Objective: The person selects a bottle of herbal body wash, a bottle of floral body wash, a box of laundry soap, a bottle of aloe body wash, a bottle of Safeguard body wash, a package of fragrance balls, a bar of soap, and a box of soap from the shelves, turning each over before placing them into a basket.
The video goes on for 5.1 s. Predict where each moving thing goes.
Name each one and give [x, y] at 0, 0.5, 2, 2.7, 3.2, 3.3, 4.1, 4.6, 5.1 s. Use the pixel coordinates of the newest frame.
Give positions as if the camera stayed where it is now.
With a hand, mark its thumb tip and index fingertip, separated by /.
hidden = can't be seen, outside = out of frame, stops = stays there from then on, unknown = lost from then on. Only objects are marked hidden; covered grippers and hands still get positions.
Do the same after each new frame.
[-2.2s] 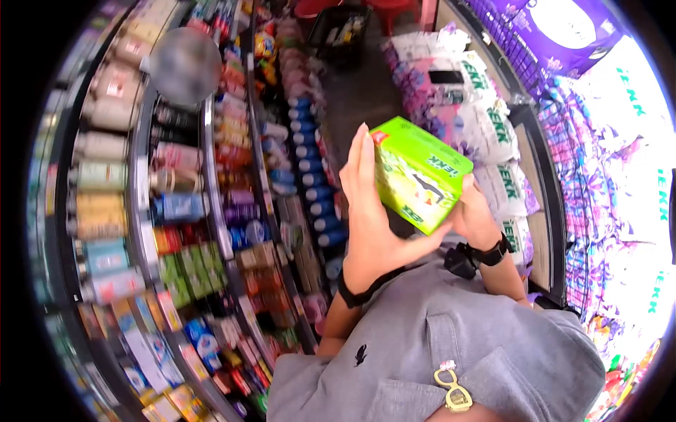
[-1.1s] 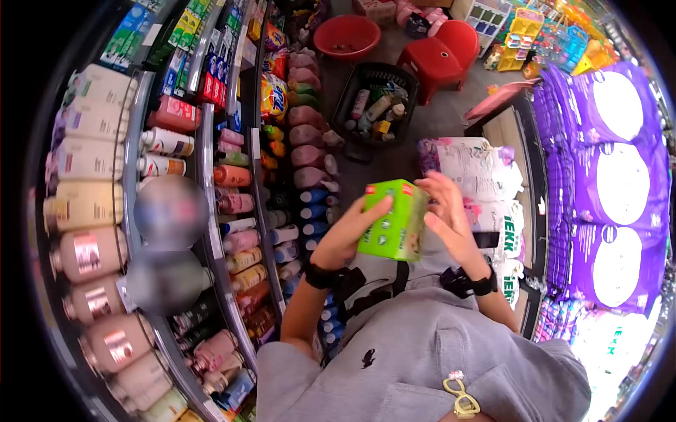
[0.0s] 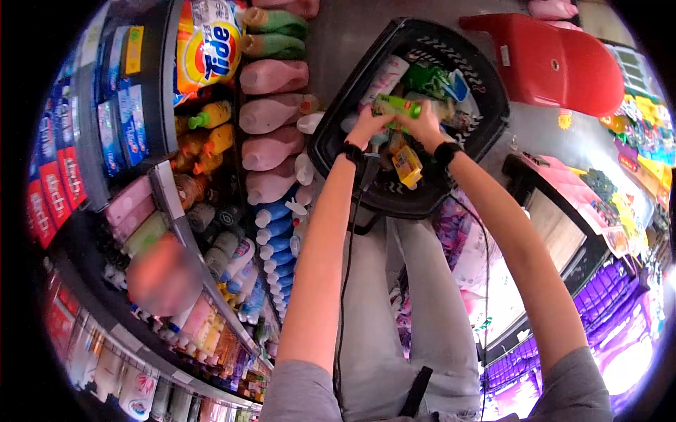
green laundry soap box: [397, 109] [383, 99] stops
green aloe body wash pump bottle: [146, 234] [146, 234] [146, 234] [146, 234] [146, 234] [146, 234] [146, 234] [148, 243] [161, 267]
left hand: [395, 114]/[384, 102] [375, 146]/[372, 136] [325, 401]/[324, 396] [287, 391]/[287, 387] [275, 397]/[274, 387] [265, 390]/[264, 381] [154, 275]/[148, 271] [159, 248]/[156, 247] [172, 267]/[158, 258]
right hand: [396, 113]/[418, 102] [390, 149]/[391, 138] [374, 351]/[377, 341] [274, 387]/[273, 382] [316, 382]/[314, 377] [318, 384]/[316, 378] [160, 279]/[152, 268] [145, 266]/[125, 252] [161, 291]/[139, 278]

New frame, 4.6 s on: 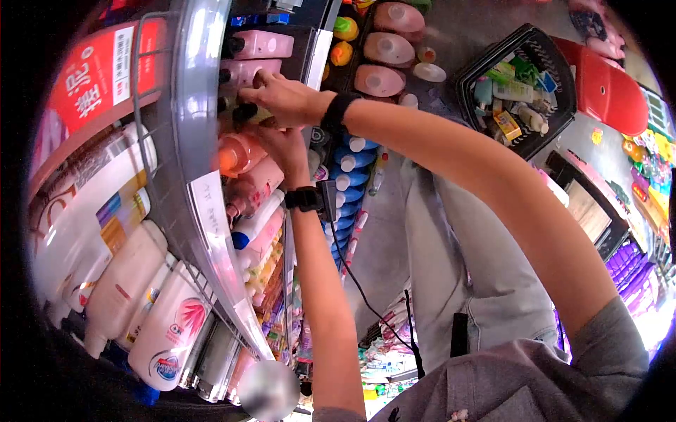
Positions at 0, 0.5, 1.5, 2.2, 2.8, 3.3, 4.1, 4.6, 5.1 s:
green aloe body wash pump bottle: [264, 108] [302, 128] [501, 214] [542, 217] [565, 235] [572, 234] [568, 197] [537, 102] [531, 106]
left hand: [291, 112]/[280, 113] [327, 129]/[299, 117] [504, 249]/[497, 218] [545, 219]/[546, 226] [574, 247]/[566, 233] [564, 266]/[583, 235] [572, 210]/[563, 195] [537, 114]/[534, 96] [529, 118]/[528, 102]
right hand: [266, 125]/[240, 98] [323, 144]/[307, 108] [537, 157]/[510, 160] [582, 186]/[570, 183] [598, 215]/[589, 206] [596, 226]/[591, 211] [595, 202]/[586, 192] [552, 106]/[555, 98] [553, 112]/[554, 112]

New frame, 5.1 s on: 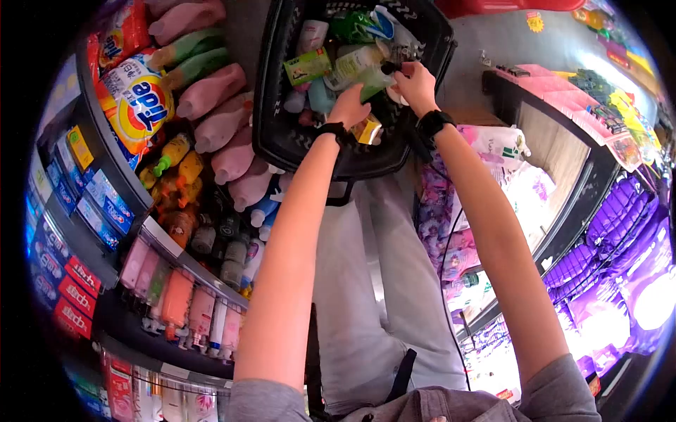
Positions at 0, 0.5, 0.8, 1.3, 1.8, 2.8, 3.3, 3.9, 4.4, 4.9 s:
white Safeguard body wash bottle with blue pump: [203, 406] [203, 406] [203, 406] [203, 406] [203, 406] [203, 406] [204, 406] outside outside outside
left hand: [368, 106]/[360, 81] [293, 219]/[289, 216] [326, 316]/[324, 311] [343, 339]/[342, 335] [324, 366]/[324, 359] outside/[203, 421] outside/[204, 421] outside outside outside
right hand: [397, 71]/[405, 65] [457, 237]/[459, 231] [488, 244]/[488, 236] [407, 325]/[409, 310] [460, 280]/[464, 272] outside outside outside outside outside

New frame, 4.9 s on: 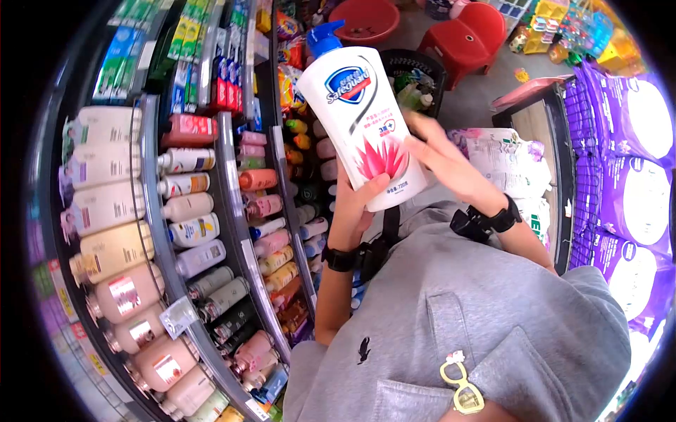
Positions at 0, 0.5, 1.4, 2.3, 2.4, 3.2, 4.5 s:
white Safeguard body wash bottle with blue pump: [362, 124] [468, 120] [456, 83] [470, 72] [471, 71] [447, 75] [455, 111]
left hand: [390, 178]/[366, 137] [458, 148]/[450, 127] [465, 97]/[439, 62] [471, 83]/[462, 70] [473, 81]/[461, 68] [436, 100]/[433, 69] [445, 67]/[461, 97]
right hand: [404, 147]/[403, 112] [510, 73]/[495, 64] [501, 42]/[463, 33] [538, 41]/[483, 17] [538, 40]/[482, 16] [489, 32]/[492, 28] [481, 79]/[464, 79]

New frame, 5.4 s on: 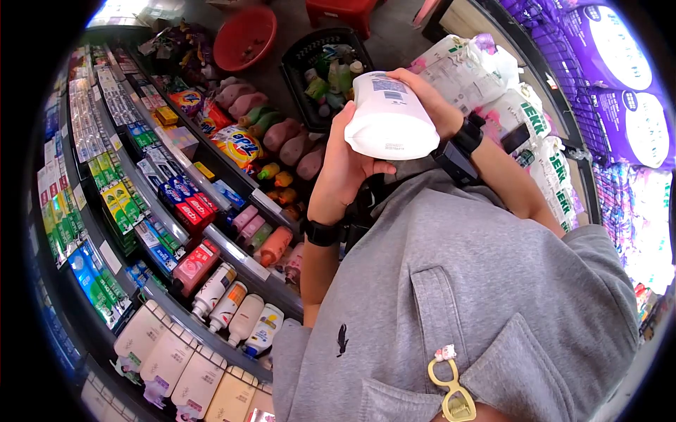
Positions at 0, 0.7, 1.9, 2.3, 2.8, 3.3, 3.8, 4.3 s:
white Safeguard body wash bottle with blue pump: [389, 114] [397, 111] [332, 92] [379, 107] [348, 86] [331, 64] [330, 59] [323, 68]
left hand: [344, 104]/[388, 109] [348, 108]/[391, 111] [281, 45]/[301, 37] [347, 74]/[356, 76] [319, 66]/[330, 65] [318, 49]/[314, 55] [320, 57]/[321, 60] [346, 113]/[343, 112]
right hand: [392, 72]/[379, 87] [424, 61]/[399, 59] [322, 36]/[322, 47] [356, 71]/[362, 73] [331, 58]/[334, 54] [320, 50]/[321, 44] [331, 39]/[337, 34] [378, 58]/[378, 55]

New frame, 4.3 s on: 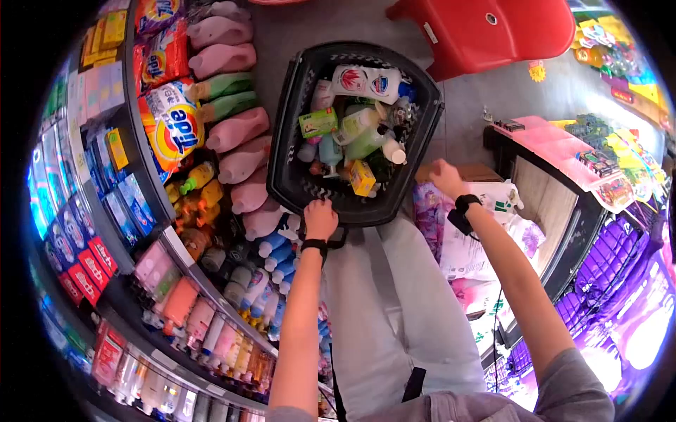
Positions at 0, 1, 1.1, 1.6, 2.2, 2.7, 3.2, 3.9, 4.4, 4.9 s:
black shopping basket: [356, 133] [340, 167] [338, 172] [328, 193] [325, 193] [325, 193] [325, 193] hidden hidden hidden
left hand: [333, 212]/[329, 204] [336, 246]/[331, 227] [337, 251]/[331, 232] [341, 270]/[339, 253] [349, 365]/[348, 362] [382, 379]/[384, 375] [389, 396]/[388, 391] [380, 404]/[382, 400] [408, 387]/[411, 384] [401, 399]/[403, 396]
right hand: [431, 171]/[434, 164] [362, 232]/[357, 223] [363, 236]/[357, 227] [369, 251]/[361, 241] [441, 320]/[444, 309] [351, 328]/[354, 320] [353, 357]/[354, 352] [328, 379]/[326, 378] [345, 401]/[343, 399] [359, 406]/[357, 404]

